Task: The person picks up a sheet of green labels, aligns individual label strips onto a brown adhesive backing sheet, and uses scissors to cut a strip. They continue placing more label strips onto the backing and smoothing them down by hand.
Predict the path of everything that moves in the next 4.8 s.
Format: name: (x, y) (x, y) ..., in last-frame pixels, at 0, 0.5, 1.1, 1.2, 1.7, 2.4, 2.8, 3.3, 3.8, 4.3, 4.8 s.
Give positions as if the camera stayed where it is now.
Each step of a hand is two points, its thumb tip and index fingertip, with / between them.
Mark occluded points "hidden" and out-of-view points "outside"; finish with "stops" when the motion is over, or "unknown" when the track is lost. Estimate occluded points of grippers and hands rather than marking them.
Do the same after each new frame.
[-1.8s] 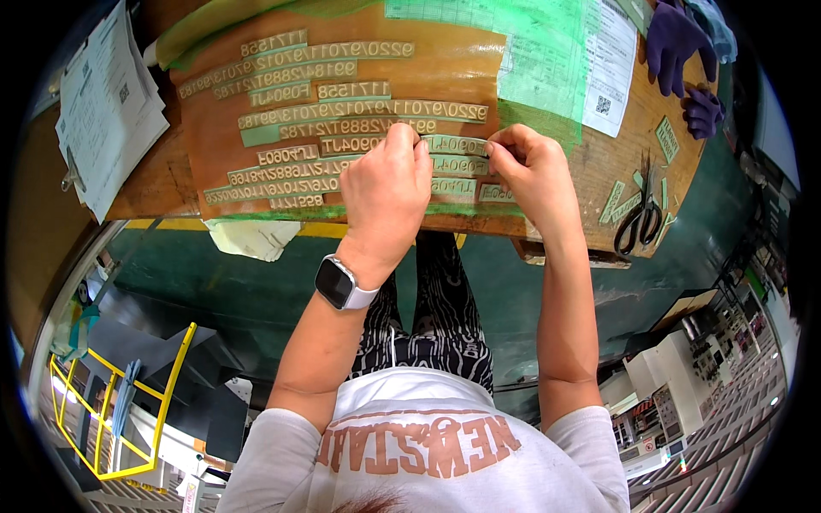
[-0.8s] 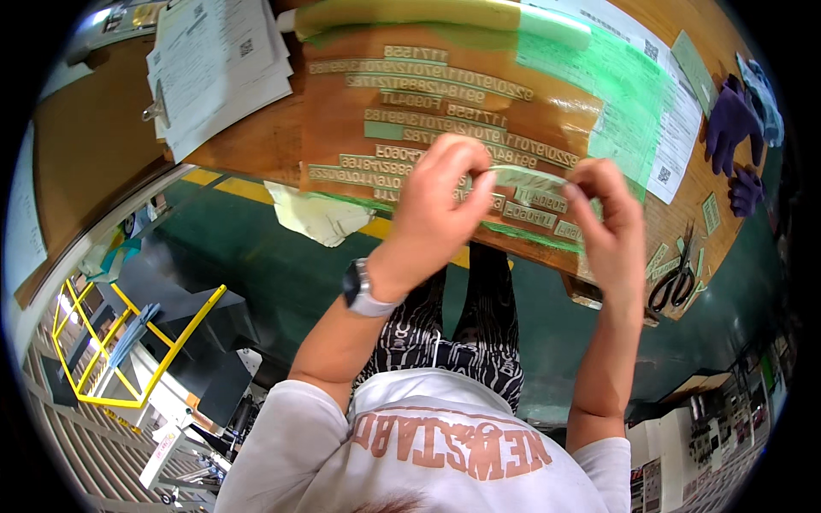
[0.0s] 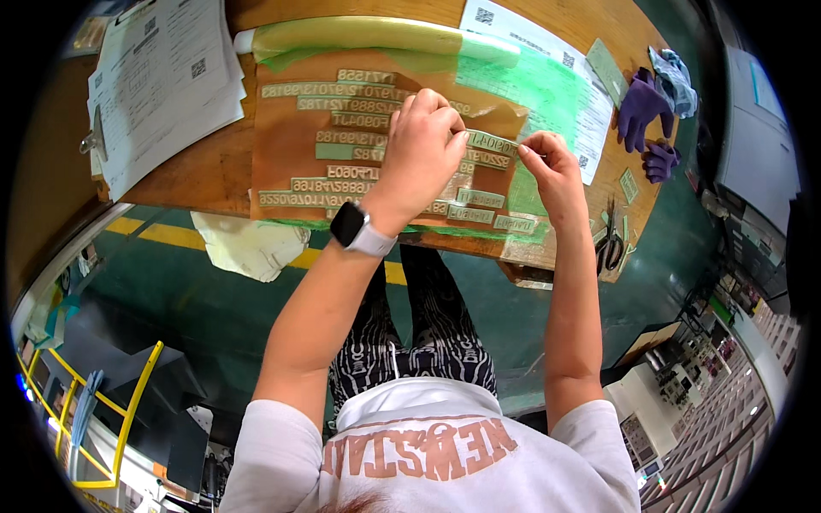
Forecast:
green label strip: (586, 237) (586, 237) (586, 237) (586, 237) (586, 237) (576, 229) (523, 174) (491, 116) (493, 124) stops
left hand: (462, 137)/(454, 135) (458, 135)/(452, 134) (455, 137)/(449, 136) (454, 137)/(448, 136) (450, 131)/(449, 124) (513, 229)/(517, 220) (510, 165)/(507, 163) (457, 108)/(459, 102) (457, 119)/(462, 102) (475, 133)/(485, 113) (458, 133)/(461, 107)
right hand: (518, 148)/(518, 149) (507, 146)/(508, 145) (506, 147)/(506, 147) (505, 146)/(505, 146) (508, 148)/(523, 152) (571, 239)/(581, 238) (533, 180)/(530, 169) (509, 120)/(505, 118) (520, 125)/(515, 121) (512, 127)/(507, 125) (520, 133)/(522, 114)

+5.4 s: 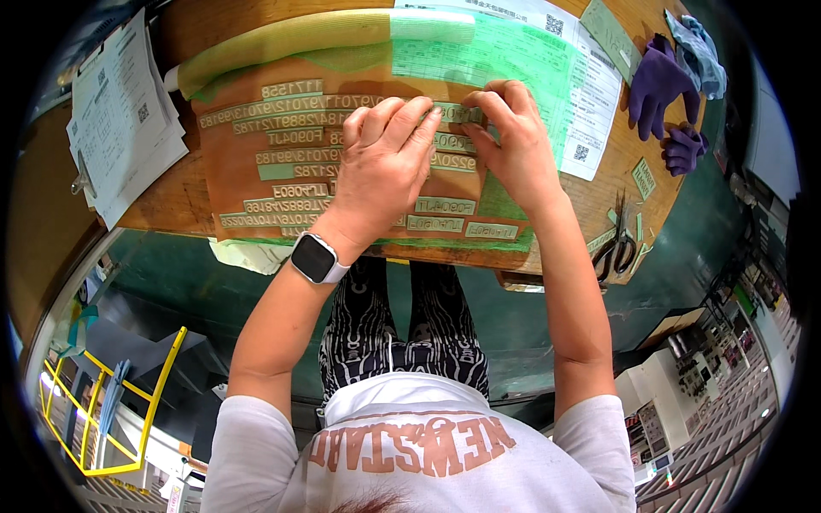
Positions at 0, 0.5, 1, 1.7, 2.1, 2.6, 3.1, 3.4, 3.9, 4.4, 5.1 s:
green label strip: (600, 240) (600, 240) (598, 229) (585, 229) (585, 229) (585, 230) (513, 237) (329, 285) (236, 192) (242, 185) (242, 187)
left hand: (426, 148)/(439, 114) (435, 151)/(449, 115) (443, 174)/(454, 131) (432, 263)/(433, 219) (466, 257)/(478, 214) (457, 176)/(458, 124) (424, 259)/(426, 236) (311, 272)/(317, 264) (225, 187)/(224, 181) stops
right hand: (470, 130)/(471, 104) (502, 152)/(509, 135) (583, 239)/(591, 246) (580, 241)/(587, 242) (578, 241)/(586, 242) (580, 243)/(587, 245) (525, 250)/(526, 235) (361, 285)/(351, 273) (268, 189)/(275, 182) (273, 178)/(281, 173) (284, 182)/(285, 172)

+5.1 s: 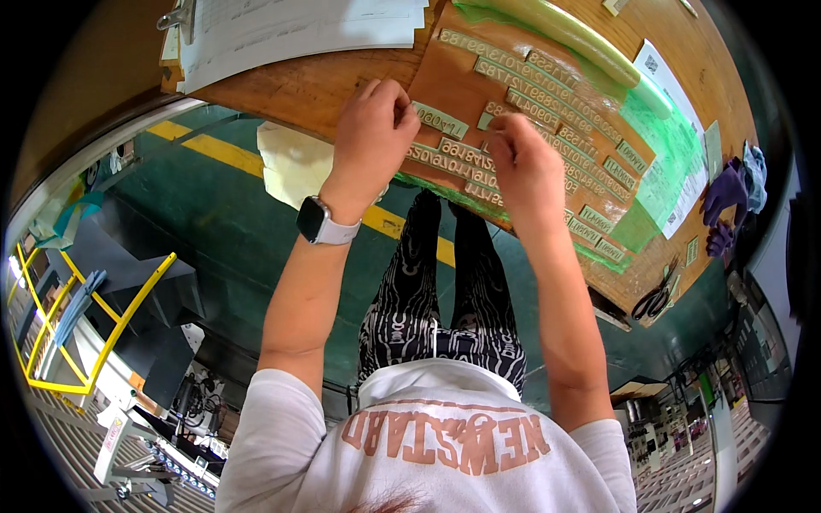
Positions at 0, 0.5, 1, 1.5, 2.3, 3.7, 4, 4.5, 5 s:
green label strip: (440, 121) (439, 138) (437, 133) (499, 170) (601, 211) (562, 208) (509, 241) (440, 210) (440, 123)
left hand: (409, 110)/(403, 107) (400, 146)/(408, 136) (400, 124)/(402, 117) (468, 166)/(465, 162) (592, 201)/(583, 198) (547, 201)/(537, 196) (488, 232)/(485, 227) (404, 199)/(405, 192) (406, 115)/(401, 112)
right hand: (486, 140)/(494, 132) (464, 161)/(481, 114) (476, 157)/(481, 131) (528, 189)/(529, 192) (617, 219)/(612, 219) (581, 220)/(578, 223) (530, 256)/(532, 256) (473, 224)/(478, 224) (470, 133)/(475, 139)

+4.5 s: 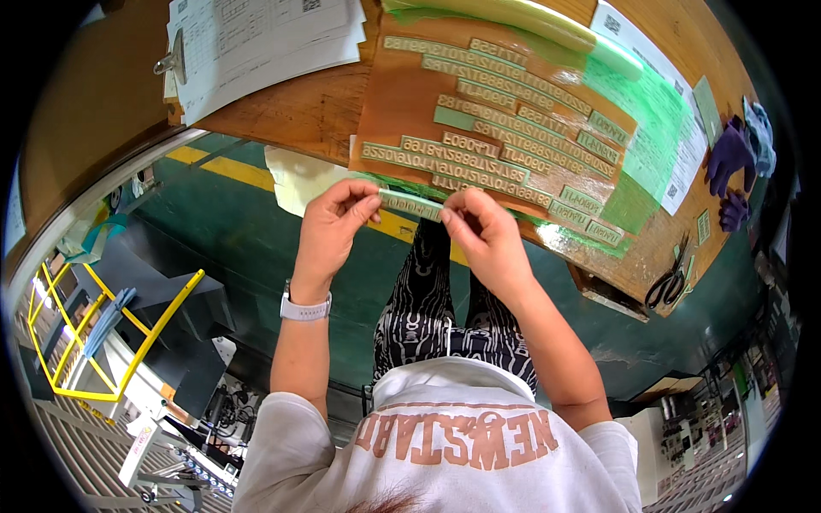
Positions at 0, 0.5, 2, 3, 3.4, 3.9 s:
green label strip: (410, 205) (402, 124) (412, 123) (396, 123) hidden hidden
small knife with dark blade: hidden outside outside (672, 25) (681, 54) (666, 100)
left hand: (375, 199)/(377, 192) (371, 122)/(369, 120) (390, 125)/(385, 113) (419, 180)/(418, 134) (471, 114)/(483, 77) (516, 44)/(545, 26)
right hand: (443, 215)/(450, 215) (433, 129)/(442, 134) (432, 129)/(445, 129) outside (682, 68)/(681, 65) (668, 106)/(667, 96)

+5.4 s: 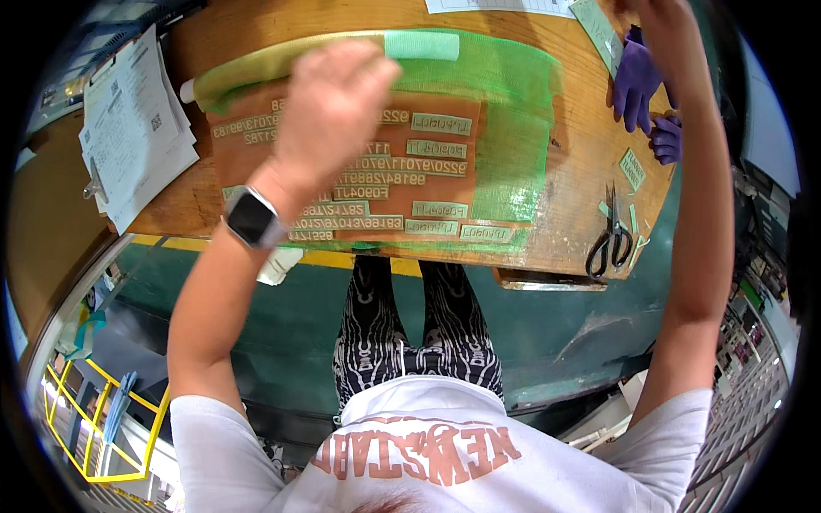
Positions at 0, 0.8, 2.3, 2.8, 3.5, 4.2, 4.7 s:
small knife with dark blade: hidden (535, 253) (518, 256) (514, 262) (480, 285) (480, 263) (472, 252)
left hand: (373, 92)/(392, 66) (486, 269)/(502, 243) (499, 217)/(521, 212) (499, 212)/(523, 211) (502, 215)/(537, 213) (460, 207)/(495, 209) (455, 212)/(488, 218)
right hand: outside (532, 263)/(541, 235) (507, 265)/(517, 237) (504, 273)/(512, 248) (474, 283)/(488, 254) (476, 264)/(489, 237) (473, 254)/(485, 228)

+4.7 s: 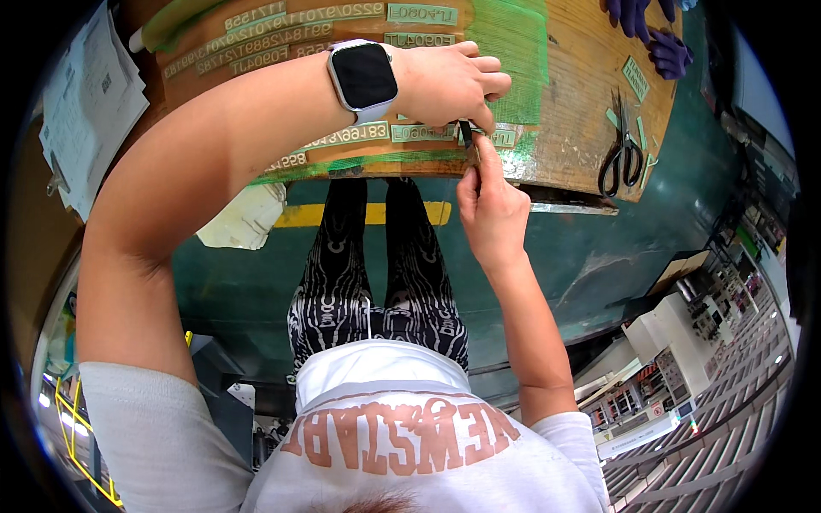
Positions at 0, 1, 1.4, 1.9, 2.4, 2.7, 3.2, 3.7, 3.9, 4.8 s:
small knife with dark blade: (471, 147) (469, 155) (464, 161) (506, 139) (479, 128) (474, 129) (497, 133) (527, 137) (533, 138) (474, 156)
left hand: (442, 125)/(483, 129) (443, 124)/(492, 128) (456, 116)/(489, 125) (436, 146)/(437, 116) (444, 138)/(441, 113) (443, 137)/(442, 109) (444, 134)/(441, 108) (436, 133)/(433, 107) (436, 132)/(433, 108) (438, 143)/(450, 129)
right hand: (469, 171)/(481, 136) (469, 198)/(473, 156) (475, 203)/(474, 162) (520, 154)/(510, 137) (514, 145)/(493, 124) (514, 153)/(487, 128) (529, 154)/(501, 127) (560, 158)/(533, 131) (565, 160)/(538, 133) (513, 179)/(494, 152)

